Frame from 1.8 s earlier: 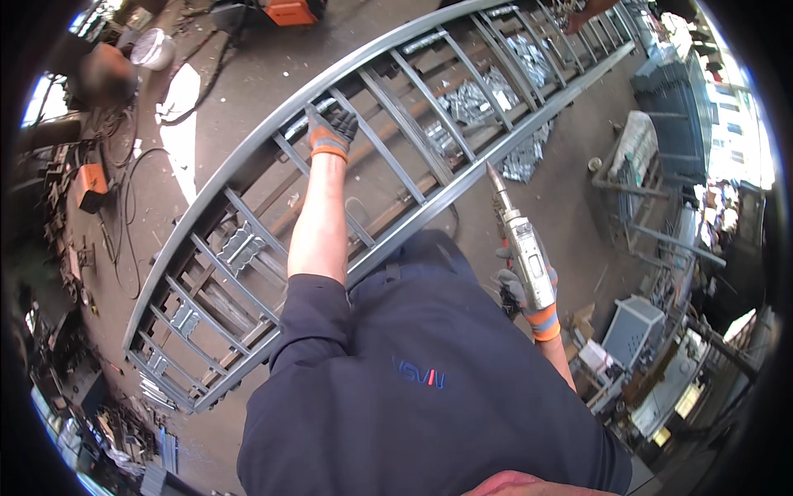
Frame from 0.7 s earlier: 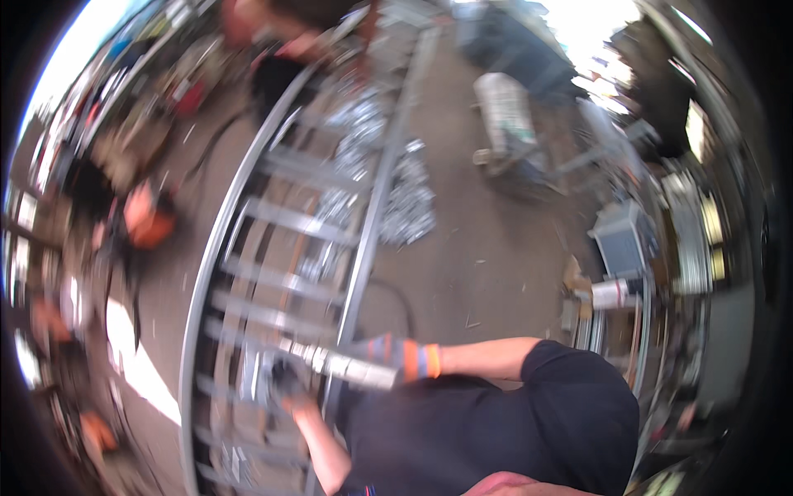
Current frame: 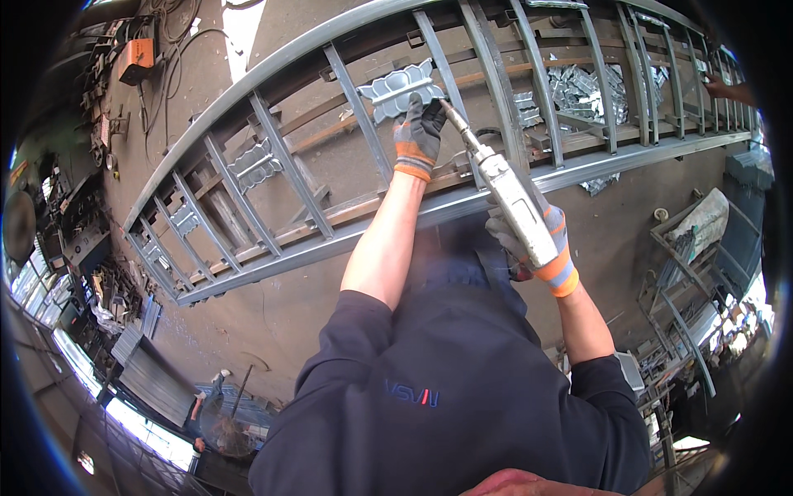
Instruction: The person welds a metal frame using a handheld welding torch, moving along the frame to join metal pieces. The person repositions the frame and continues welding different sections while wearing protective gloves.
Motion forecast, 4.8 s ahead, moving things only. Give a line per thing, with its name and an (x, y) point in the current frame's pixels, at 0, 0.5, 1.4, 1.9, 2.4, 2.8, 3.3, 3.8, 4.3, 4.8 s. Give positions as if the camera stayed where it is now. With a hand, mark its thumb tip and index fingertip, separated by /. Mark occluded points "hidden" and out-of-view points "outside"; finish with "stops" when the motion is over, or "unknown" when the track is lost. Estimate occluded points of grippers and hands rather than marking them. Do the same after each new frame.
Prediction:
silver handheld welding torch: (511, 201) (469, 133) (425, 88) (426, 89) (421, 94) (419, 99) (415, 107) (421, 111) (442, 130) (441, 125)
leaf-patterned metal ornament plate: (401, 91) (398, 80) stops
left hand: (414, 98)/(416, 95) (407, 89)/(416, 87) (401, 100)/(421, 94) (397, 101)/(421, 93) (403, 93)/(425, 85) (404, 95)/(426, 88) (403, 95)/(424, 88) (404, 93)/(424, 86) (419, 86)/(428, 80) (422, 93)/(428, 86)
right hand: (501, 228)/(496, 187) (464, 168)/(457, 122) (422, 118)/(413, 79) (418, 115)/(411, 77) (417, 118)/(412, 80) (414, 122)/(410, 83) (412, 127)/(408, 96) (423, 136)/(416, 100) (444, 158)/(436, 118) (438, 148)/(432, 112)

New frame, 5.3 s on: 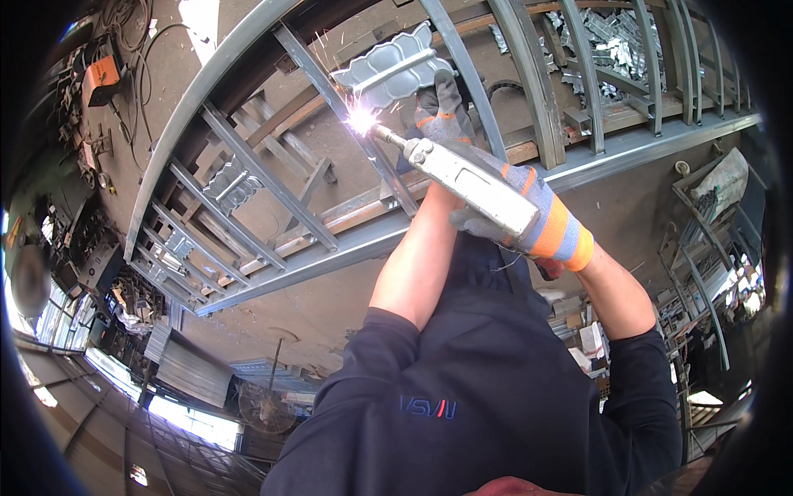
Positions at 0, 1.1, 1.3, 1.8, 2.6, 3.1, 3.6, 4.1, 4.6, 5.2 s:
silver handheld welding torch: (466, 182) (471, 191) (490, 209) (471, 239) (377, 170) (387, 164) (389, 169) (395, 159) (398, 154) (404, 156)
leaf-patterned metal ornament plate: (390, 71) (392, 69) (394, 72) (374, 88) (359, 82) (353, 82) (357, 83) stops
left hand: (433, 91)/(437, 75) (441, 74)/(445, 64) (441, 78)/(451, 68) (406, 87)/(439, 101) (382, 93)/(409, 104) (389, 97)/(406, 102) (394, 94)/(408, 101) (402, 91)/(413, 99) (386, 91)/(425, 92) (397, 88)/(408, 87)
right hand: (461, 223)/(450, 156) (467, 228)/(454, 171) (489, 245)/(481, 187) (453, 284)/(460, 244) (361, 209)/(376, 175) (373, 211)/(394, 198) (372, 212)/(395, 196) (385, 198)/(400, 179) (389, 195)/(405, 169) (386, 200)/(411, 185)

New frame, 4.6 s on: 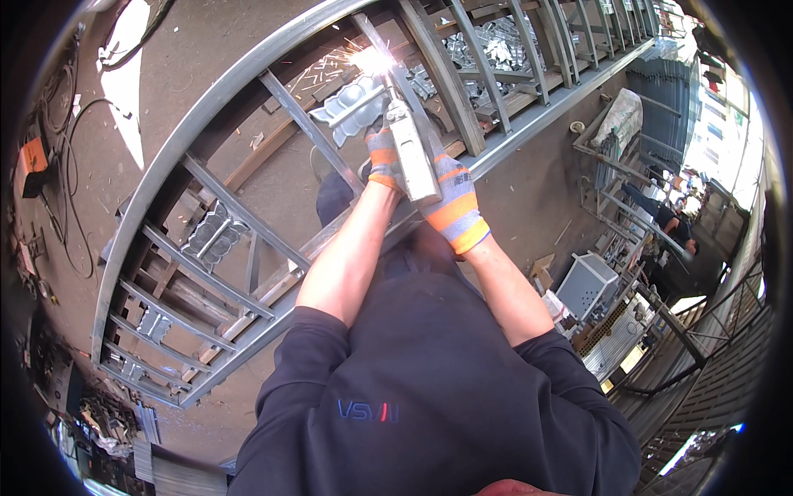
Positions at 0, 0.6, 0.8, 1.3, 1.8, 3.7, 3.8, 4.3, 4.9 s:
silver handheld welding torch: (410, 149) (414, 149) (416, 149) (445, 187) (483, 212) (437, 193) stops
left hand: (375, 113)/(401, 111) (391, 108)/(392, 108) (393, 108)/(391, 109) (400, 105)/(404, 107) (455, 119)/(450, 110) (424, 187)/(425, 169) stops
right hand: (410, 179)/(416, 159) (409, 183)/(422, 169) (409, 183)/(423, 169) (436, 210)/(442, 185) (472, 231)/(484, 195) (432, 226)/(444, 208) (431, 224)/(443, 206) (436, 223)/(446, 204) (434, 228)/(448, 198)

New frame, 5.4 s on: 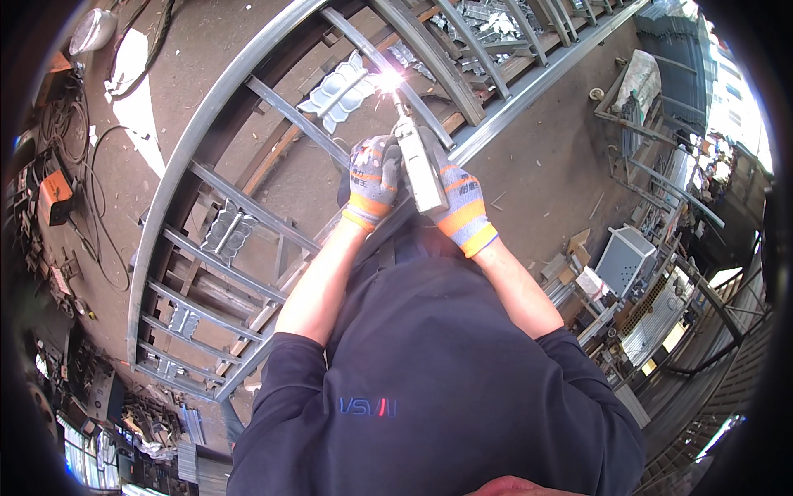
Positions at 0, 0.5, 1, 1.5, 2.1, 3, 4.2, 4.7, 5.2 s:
silver handheld welding torch: (419, 162) (567, 218) (668, 190) (705, 155) (672, 58) (593, 20) (674, 83) (682, 104) (679, 107)
left hand: (395, 155)/(397, 143) (420, 137)/(432, 131) outside outside outside outside (563, 12)/(545, 8) outside outside
right hand: (417, 198)/(427, 161) (544, 236)/(571, 195) (656, 200)/(669, 175) (698, 170)/(702, 144) (667, 70)/(667, 42) (595, 36)/(590, 16) (667, 91)/(674, 70) (676, 113)/(684, 92) (671, 117)/(679, 93)

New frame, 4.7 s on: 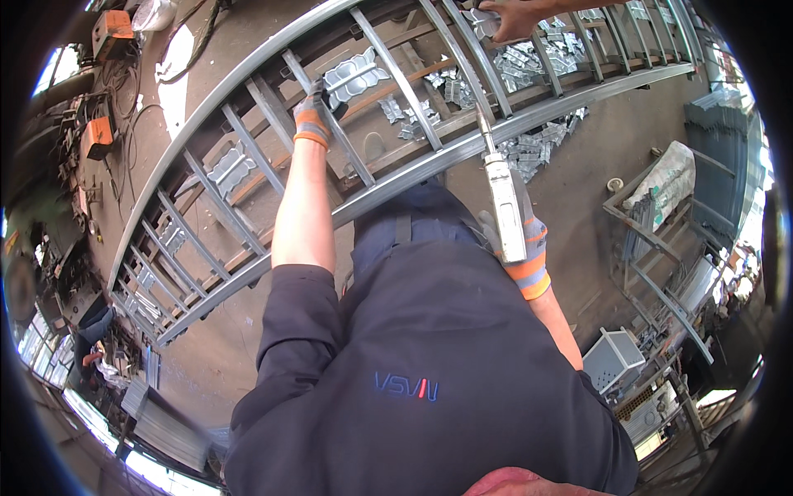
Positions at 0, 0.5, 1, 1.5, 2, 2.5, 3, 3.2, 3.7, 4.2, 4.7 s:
silver handheld welding torch: (503, 203) (483, 209) (452, 200) (483, 206) (492, 201) (482, 199) (478, 187) (475, 184) (467, 188) (473, 189) (475, 188)
leaf-patterned metal ornament plate: (353, 77) (344, 82) (341, 99) (348, 94) (351, 94) (336, 79) (338, 81) (337, 80) (340, 86) (338, 82) (338, 80)
left hand: (317, 82)/(322, 84) (336, 77)/(349, 75) (330, 90)/(336, 89) (348, 88)/(350, 87) (350, 87)/(352, 85) (336, 74)/(340, 71) (340, 75)/(340, 72) (339, 73)/(339, 71) (340, 82)/(340, 77) (340, 76)/(341, 73) (339, 72)/(338, 71)
right hand: (486, 220)/(505, 181) (465, 225)/(484, 184) (445, 218)/(450, 172) (472, 221)/(475, 185) (479, 216)/(487, 177) (469, 213)/(476, 174) (466, 202)/(473, 161) (464, 201)/(468, 158) (454, 202)/(459, 167) (462, 203)/(465, 165) (464, 201)/(466, 164)

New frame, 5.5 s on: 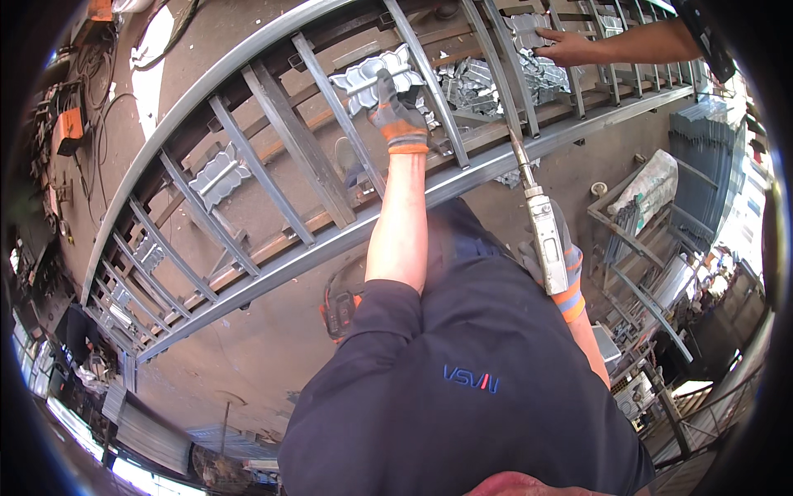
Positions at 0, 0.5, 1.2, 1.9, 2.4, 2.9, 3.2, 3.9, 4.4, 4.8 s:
silver handheld welding torch: (545, 237) (541, 237) (466, 175) (400, 96) (404, 111) (539, 210) (536, 225) (505, 167) (397, 108) (390, 95)
leaf-patterned metal ornament plate: (377, 81) (375, 79) (364, 81) (363, 68) (359, 66) (426, 14) (446, 6) (378, 58) (358, 60) (359, 63)
left hand: (384, 74)/(384, 69) (381, 73)/(379, 67) (373, 72)/(372, 68) (377, 63)/(380, 64) (380, 72)/(388, 74) (458, 36)/(435, 30) (482, 35)/(452, 30) (394, 69)/(400, 69) (379, 62)/(384, 60) (378, 64)/(375, 61)
right hand: (528, 248)/(538, 218) (524, 247)/(533, 218) (454, 201)/(456, 162) (387, 123)/(392, 112) (387, 141)/(387, 114) (503, 220)/(562, 173) (505, 239)/(553, 185) (473, 183)/(503, 135) (389, 139)/(398, 128) (385, 122)/(394, 110)

